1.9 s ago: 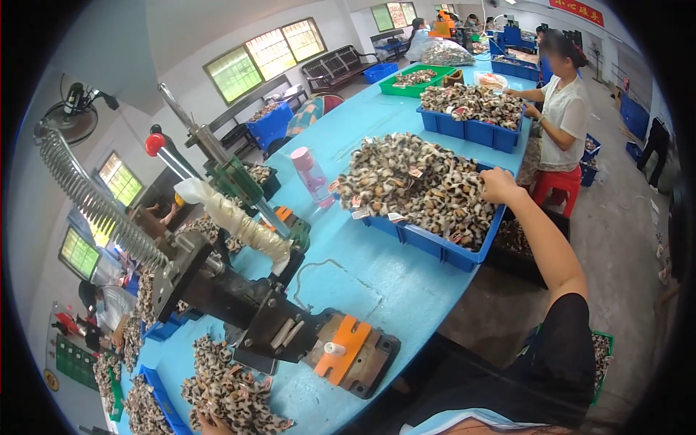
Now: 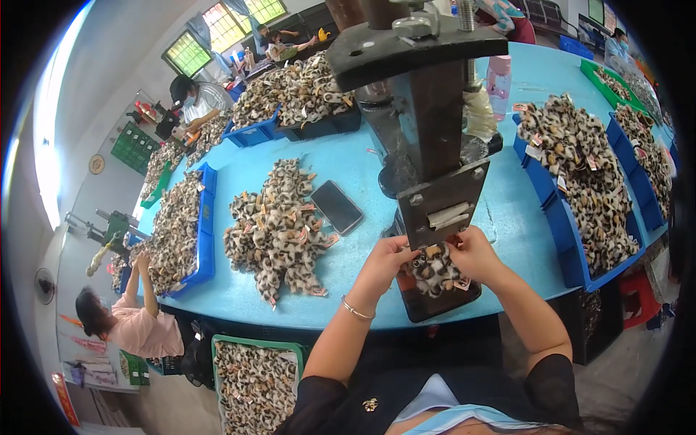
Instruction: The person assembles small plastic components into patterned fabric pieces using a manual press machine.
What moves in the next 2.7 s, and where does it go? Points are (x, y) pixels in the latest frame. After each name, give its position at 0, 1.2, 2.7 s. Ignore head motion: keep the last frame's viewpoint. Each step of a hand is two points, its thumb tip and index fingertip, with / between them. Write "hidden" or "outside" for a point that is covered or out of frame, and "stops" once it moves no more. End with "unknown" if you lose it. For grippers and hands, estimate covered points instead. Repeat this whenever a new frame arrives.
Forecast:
leopard-print fabric piece with tag: (436, 270) (438, 272) (412, 263)
left hand: (420, 248)/(427, 247) (438, 261)/(432, 245) (384, 249)/(393, 258)
right hand: (444, 247)/(439, 238) (434, 254)/(432, 235) (419, 243)/(422, 243)

